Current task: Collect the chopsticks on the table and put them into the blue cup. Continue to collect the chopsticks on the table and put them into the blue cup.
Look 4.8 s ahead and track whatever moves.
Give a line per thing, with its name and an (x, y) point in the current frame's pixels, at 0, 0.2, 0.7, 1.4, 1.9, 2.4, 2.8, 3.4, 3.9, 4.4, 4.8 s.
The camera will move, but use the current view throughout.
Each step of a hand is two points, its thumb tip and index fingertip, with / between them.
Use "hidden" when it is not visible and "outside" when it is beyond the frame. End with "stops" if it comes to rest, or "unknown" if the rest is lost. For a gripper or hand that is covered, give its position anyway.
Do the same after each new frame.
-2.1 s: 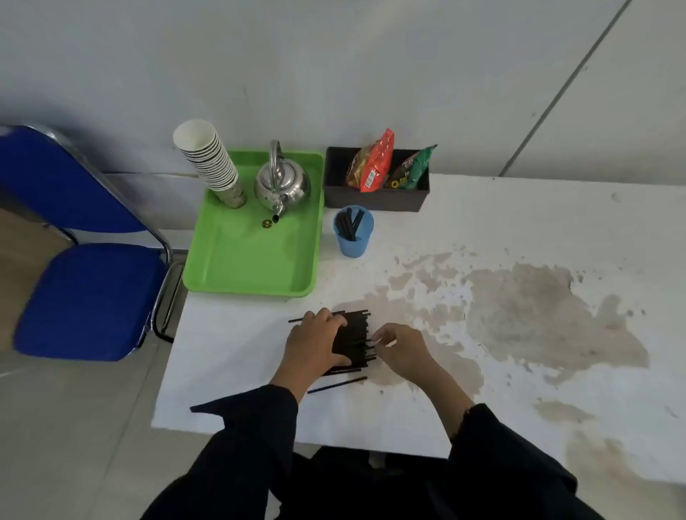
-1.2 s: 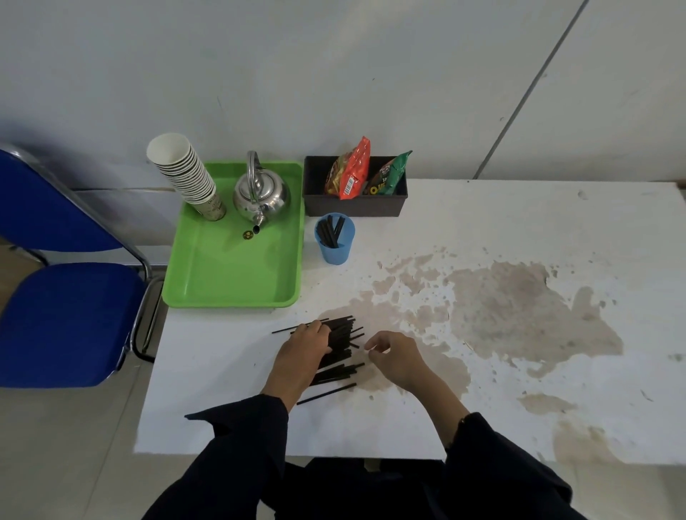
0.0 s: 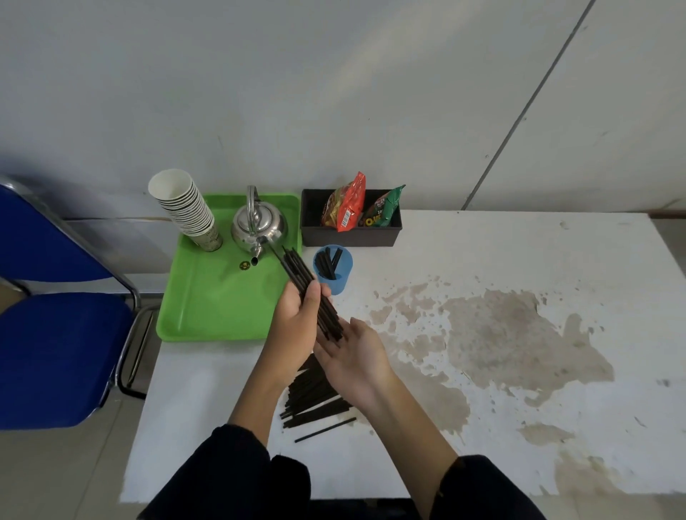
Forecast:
bunch of black chopsticks: (311, 292) (314, 281) (322, 275) (313, 249) (307, 249) (325, 262) (334, 263) stops
left hand: (315, 280)/(329, 288) (317, 270)/(329, 274) (331, 277)/(344, 279) (323, 243)/(331, 247) (320, 246)/(324, 254) (337, 257)/(330, 262) (348, 259)/(333, 256) (325, 262)/(315, 242) (326, 254)/(328, 241) (321, 365)/(323, 353) (336, 385)/(326, 363)
right hand: (348, 322)/(315, 315) (353, 303)/(316, 294) (346, 288)/(317, 278) (361, 252)/(335, 250) (372, 242)/(356, 238) (364, 274)/(350, 252) (366, 274)/(352, 248) (363, 267)/(343, 236) (366, 274)/(346, 241) (355, 341)/(349, 330) (364, 355)/(355, 348)

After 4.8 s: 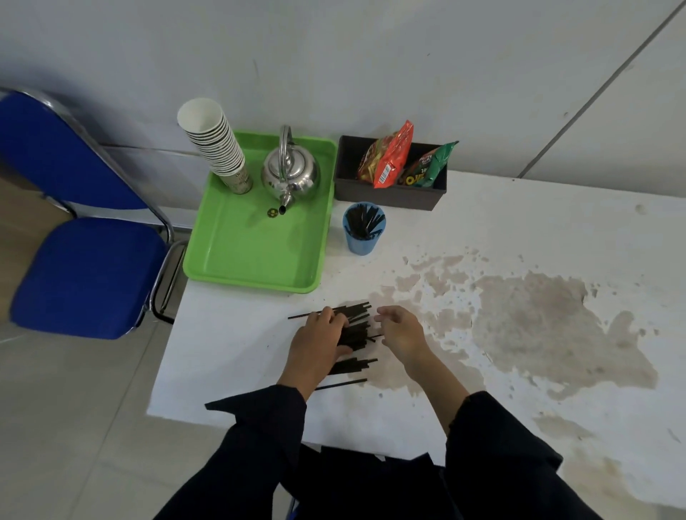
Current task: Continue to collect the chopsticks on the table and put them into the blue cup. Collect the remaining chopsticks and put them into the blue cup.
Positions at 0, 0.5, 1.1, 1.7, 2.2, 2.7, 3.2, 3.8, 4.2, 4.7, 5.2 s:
bunch of black chopsticks: (349, 333) (347, 330) (326, 308) (347, 232) (352, 230) (336, 195) (349, 205) (355, 219) (363, 222) stops
left hand: (352, 346)/(344, 323) (341, 341)/(343, 326) (329, 305)/(329, 320) (342, 216)/(359, 223) (357, 220)/(363, 220) (332, 183)/(341, 179) (346, 197)/(352, 196) (362, 216)/(356, 226) (344, 214)/(351, 214) (357, 217)/(357, 191) (336, 316)/(339, 307)
right hand: (385, 322)/(376, 314) (389, 325)/(379, 316) (384, 305)/(376, 300) (376, 253)/(342, 242) (380, 237)/(350, 233) (381, 215)/(374, 201) (374, 241)/(364, 226) (396, 253)/(383, 218) (398, 254)/(382, 220) (396, 247)/(378, 202) (374, 311)/(371, 303)

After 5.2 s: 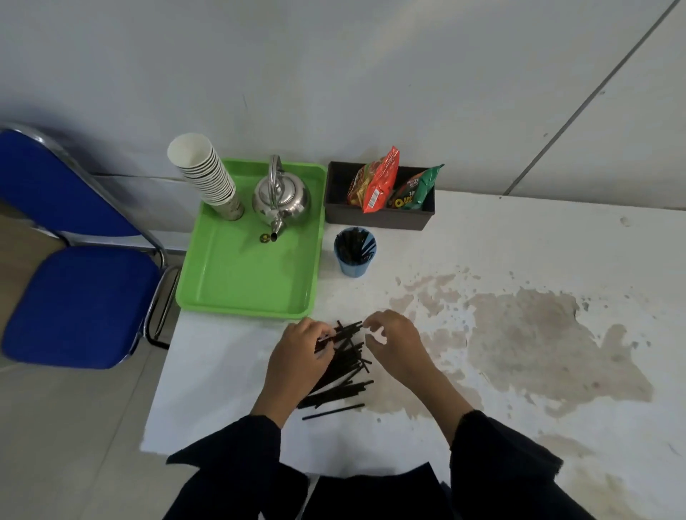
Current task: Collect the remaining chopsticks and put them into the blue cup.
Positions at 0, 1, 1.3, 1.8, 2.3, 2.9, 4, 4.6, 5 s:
bunch of black chopsticks: (336, 343) (336, 349) (333, 349) (331, 351) (328, 351) (316, 297) (331, 254) (328, 239) (332, 234)
left hand: (330, 343)/(333, 334) (344, 358)/(333, 323) (341, 362)/(333, 335) (332, 356)/(325, 342) (322, 365)/(321, 348) (323, 297)/(330, 314) (335, 254)/(343, 255) (333, 237)/(351, 240) (336, 239)/(350, 246)
right hand: (368, 336)/(364, 328) (399, 368)/(374, 348) (401, 375)/(379, 357) (393, 369)/(381, 358) (391, 361)/(378, 358) (367, 328)/(348, 323) (365, 277)/(342, 266) (350, 259)/(325, 246) (354, 261)/(324, 250)

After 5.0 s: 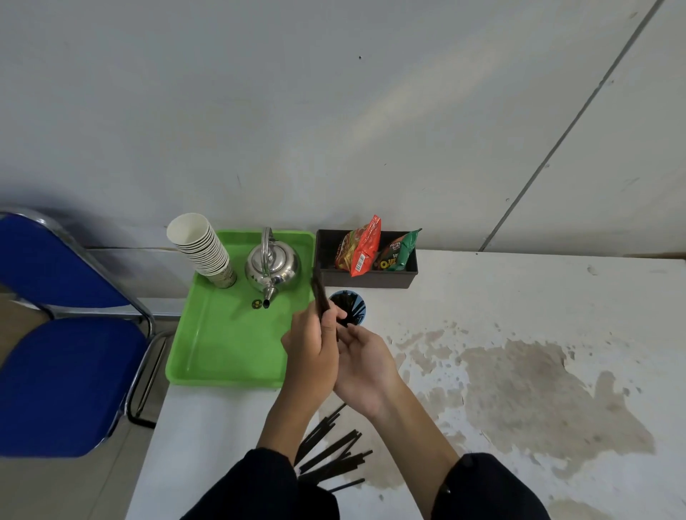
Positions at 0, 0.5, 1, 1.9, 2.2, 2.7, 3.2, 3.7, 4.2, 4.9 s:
bunch of black chopsticks: (323, 303) (335, 318) (327, 298) (322, 299) (333, 304) (342, 309) stops
left hand: (327, 308)/(340, 314) (335, 322)/(331, 335) (334, 300)/(337, 312) (332, 295)/(336, 283) (339, 300)/(347, 277) (344, 309)/(341, 292) (357, 319)/(333, 289) (336, 305)/(319, 276) (336, 290)/(330, 265) (318, 403)/(330, 393)
right hand: (345, 327)/(316, 319) (374, 344)/(364, 311) (383, 352)/(364, 310) (379, 356)/(360, 315) (380, 357)/(361, 312) (380, 356)/(362, 312) (388, 339)/(371, 320) (371, 299)/(369, 269) (361, 315)/(354, 288) (363, 411)/(357, 389)

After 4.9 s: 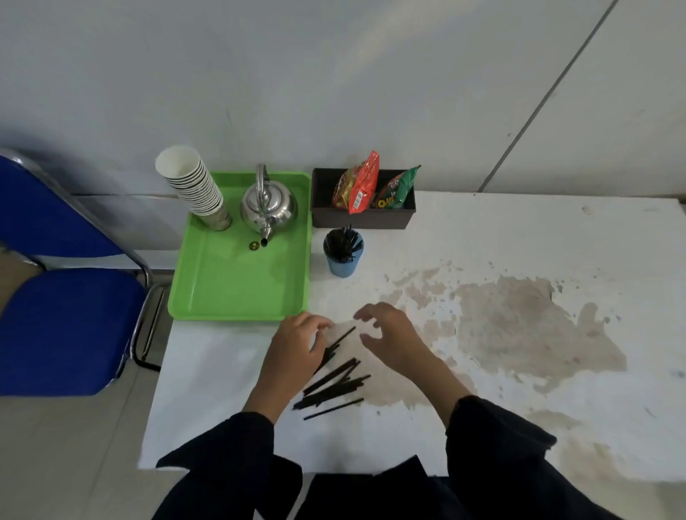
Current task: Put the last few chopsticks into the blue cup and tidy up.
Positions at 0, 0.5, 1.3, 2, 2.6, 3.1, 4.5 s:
bunch of black chopsticks: (329, 385) (335, 375) (341, 370) (327, 374) (320, 360) (310, 371) (298, 354)
left hand: (320, 330)/(330, 322) (323, 367)/(319, 347) (338, 353)/(333, 332) (341, 393)/(319, 358) (309, 382)/(321, 370) (308, 386)/(313, 374) (303, 368)/(302, 373)
right hand: (362, 336)/(357, 317) (351, 387)/(358, 342) (354, 403)/(353, 365) (375, 380)/(364, 368) (380, 383)/(365, 372) (380, 386)/(367, 373) (367, 384)/(361, 375)

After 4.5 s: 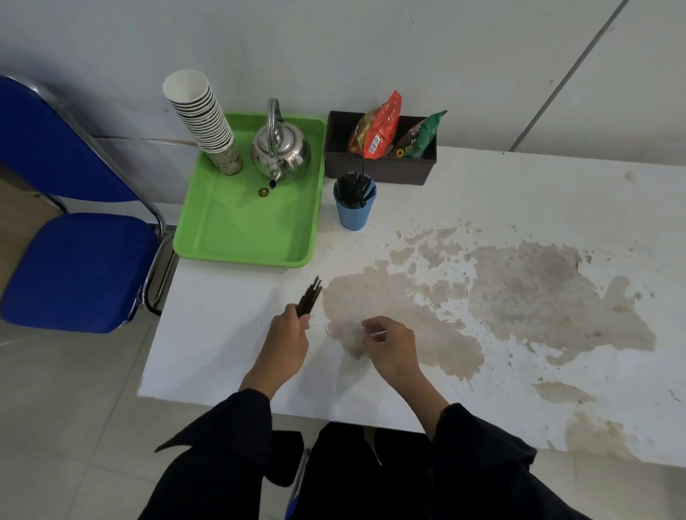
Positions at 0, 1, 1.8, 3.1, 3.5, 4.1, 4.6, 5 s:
bunch of black chopsticks: (302, 308) (318, 196) (351, 156) (332, 182) (342, 193) (342, 183) (350, 185) (350, 184)
left hand: (303, 314)/(303, 319) (314, 168)/(333, 166) (364, 160)/(381, 165) (344, 171)/(351, 175) (351, 190)/(351, 201) (355, 180)/(350, 180) (359, 192)/(346, 184) (344, 191)/(331, 179)
right hand: (368, 335)/(363, 326) (360, 224)/(321, 206) (364, 166)/(327, 158) (356, 201)/(359, 184) (367, 198)/(371, 189) (348, 163)/(341, 161) (362, 186)/(355, 174) (368, 186)/(364, 171)

